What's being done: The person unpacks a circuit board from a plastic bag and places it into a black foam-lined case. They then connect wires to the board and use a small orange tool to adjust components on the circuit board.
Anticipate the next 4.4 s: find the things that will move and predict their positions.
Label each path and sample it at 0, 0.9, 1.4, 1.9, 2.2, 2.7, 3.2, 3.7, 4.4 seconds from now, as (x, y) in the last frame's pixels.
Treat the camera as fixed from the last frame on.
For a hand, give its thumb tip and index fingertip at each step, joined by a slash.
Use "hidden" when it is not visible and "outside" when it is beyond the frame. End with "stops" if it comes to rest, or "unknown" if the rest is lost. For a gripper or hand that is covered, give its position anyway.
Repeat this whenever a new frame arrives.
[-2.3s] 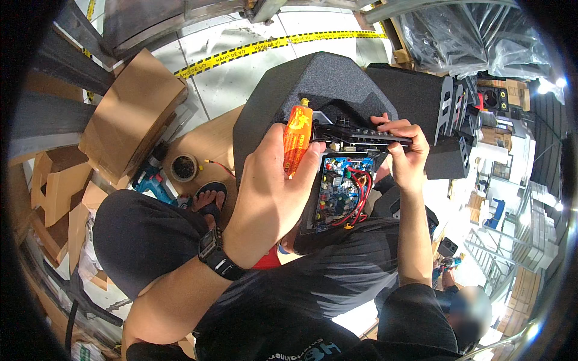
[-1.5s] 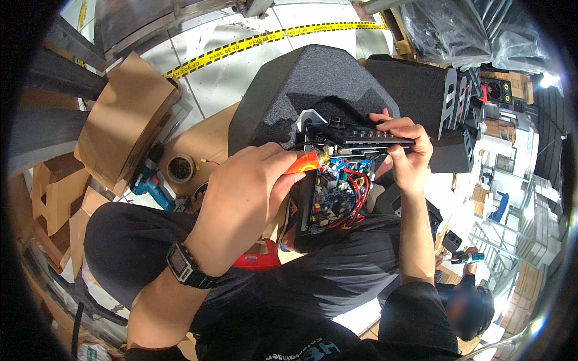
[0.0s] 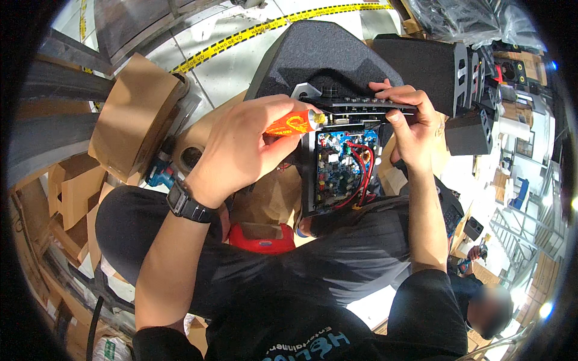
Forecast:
orange glue tube: (293, 124) (296, 184) (300, 151) (302, 141) (305, 138) stops
left hand: (291, 133)/(306, 116) (286, 190)/(290, 175) (304, 164)/(302, 133) (300, 158)/(298, 130) (302, 155)/(299, 128) stops
right hand: (382, 115)/(391, 101) (388, 122)/(397, 105) (392, 126)/(400, 108) (390, 124)/(398, 107) (391, 125)/(399, 108) (390, 130)/(397, 110) (389, 131)/(397, 110) (387, 131)/(395, 112) (384, 130)/(393, 111)

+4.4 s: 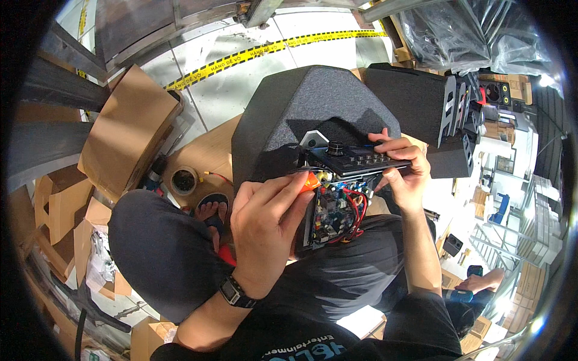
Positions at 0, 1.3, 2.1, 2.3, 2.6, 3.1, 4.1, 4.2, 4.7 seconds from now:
orange glue tube: (309, 182) (306, 188) (301, 192) (306, 192) (307, 192) (272, 183) (300, 191) (296, 189) (238, 186)
left hand: (308, 196)/(305, 174) (305, 204)/(301, 178) (315, 205)/(311, 179) (323, 202)/(320, 189) (316, 198)/(318, 178) (309, 201)/(294, 181) (317, 202)/(309, 181) (316, 205)/(308, 184) (280, 194)/(260, 176)

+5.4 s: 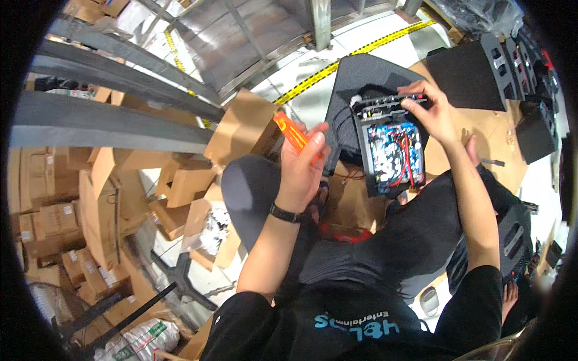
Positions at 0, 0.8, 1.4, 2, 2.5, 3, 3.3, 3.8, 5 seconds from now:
orange glue tube: (293, 134) (292, 143) (310, 149) (302, 152) stops
amplifier circuit board with black control panel: (393, 146) (392, 146) (391, 142) (391, 143) (392, 143) (393, 144) (391, 143) (388, 145) (385, 136)
left hand: (314, 135)/(302, 123) (297, 147)/(290, 144) (305, 156)/(302, 143) (302, 162)/(298, 151) (304, 158)/(301, 156) (309, 150)/(300, 145) (296, 112)/(293, 116) (271, 103)/(265, 103) (343, 179)/(339, 166)
right hand: (402, 102)/(406, 96) (401, 106)/(405, 97) (409, 116)/(414, 102) (409, 114)/(414, 100) (408, 112)/(412, 100) (407, 108)/(410, 99) (399, 104)/(403, 96) (393, 98)/(399, 92) (391, 86)/(394, 79)

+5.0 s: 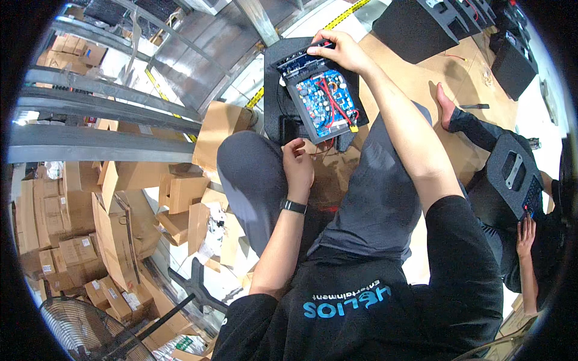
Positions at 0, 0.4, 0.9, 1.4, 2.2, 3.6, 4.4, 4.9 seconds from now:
amplifier circuit board with black control panel: (322, 97) (322, 94) (321, 93) (301, 175) (309, 162) (315, 190) (304, 179) (317, 173)
left hand: (306, 150)/(299, 139) (322, 140)/(317, 138) (311, 146)/(312, 145) (283, 152)/(274, 140) (299, 154)/(298, 151) (302, 179)/(300, 171) (316, 191)/(282, 174) (325, 196)/(302, 165)
right hand: (308, 53)/(313, 48) (307, 56)/(313, 46) (327, 81)/(332, 65) (305, 162)/(310, 144) (316, 175)/(318, 173) (320, 201)/(322, 168) (332, 165)/(335, 156) (328, 154)/(336, 150)

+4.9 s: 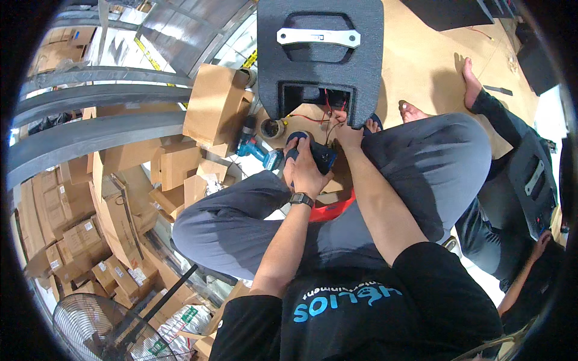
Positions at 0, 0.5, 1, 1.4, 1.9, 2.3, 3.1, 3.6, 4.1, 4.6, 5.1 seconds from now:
orange glue tube: hidden hidden hidden hidden hidden (261, 130) (267, 120) (279, 119) (291, 118) (312, 151) (328, 172)
amplifier circuit board with black control panel: (322, 157) (327, 151) (310, 153) (310, 153) (310, 153) (310, 153) (310, 153) (310, 153) (311, 139) (324, 158) (337, 172)
left hand: (330, 172)/(305, 137) (338, 173)/(317, 142) (304, 146)/(299, 144) (277, 116)/(275, 114) (271, 105)/(264, 105) (264, 132)/(260, 143) (277, 117)/(269, 123) (290, 117)/(280, 106) (303, 140)/(290, 124) (327, 168)/(298, 139) (336, 179)/(324, 173)
right hand: (335, 121)/(344, 117) (327, 119)/(331, 116) (336, 119)/(339, 118) (343, 122)/(344, 120) (343, 124)/(343, 123) (348, 125)/(354, 124) (341, 120)/(344, 126) (336, 127)/(349, 126) (337, 127)/(348, 123) (344, 117)/(347, 114) (332, 116)/(332, 115)

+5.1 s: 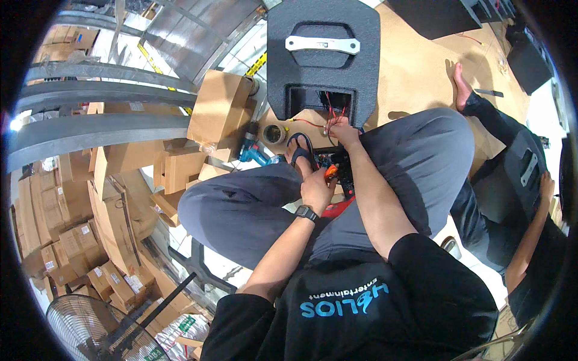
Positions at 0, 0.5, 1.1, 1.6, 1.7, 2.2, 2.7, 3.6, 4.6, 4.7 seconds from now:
orange glue tube: (331, 171) (310, 143) stops
left hand: (337, 181)/(326, 176) (307, 142)/(305, 144) (313, 141)/(308, 139) (312, 143)/(306, 140) (312, 143)/(306, 140) (314, 142)/(309, 139) (315, 141)/(312, 139) (314, 143)/(308, 139) stops
right hand: (331, 123)/(331, 122) (326, 130)/(328, 127) stops

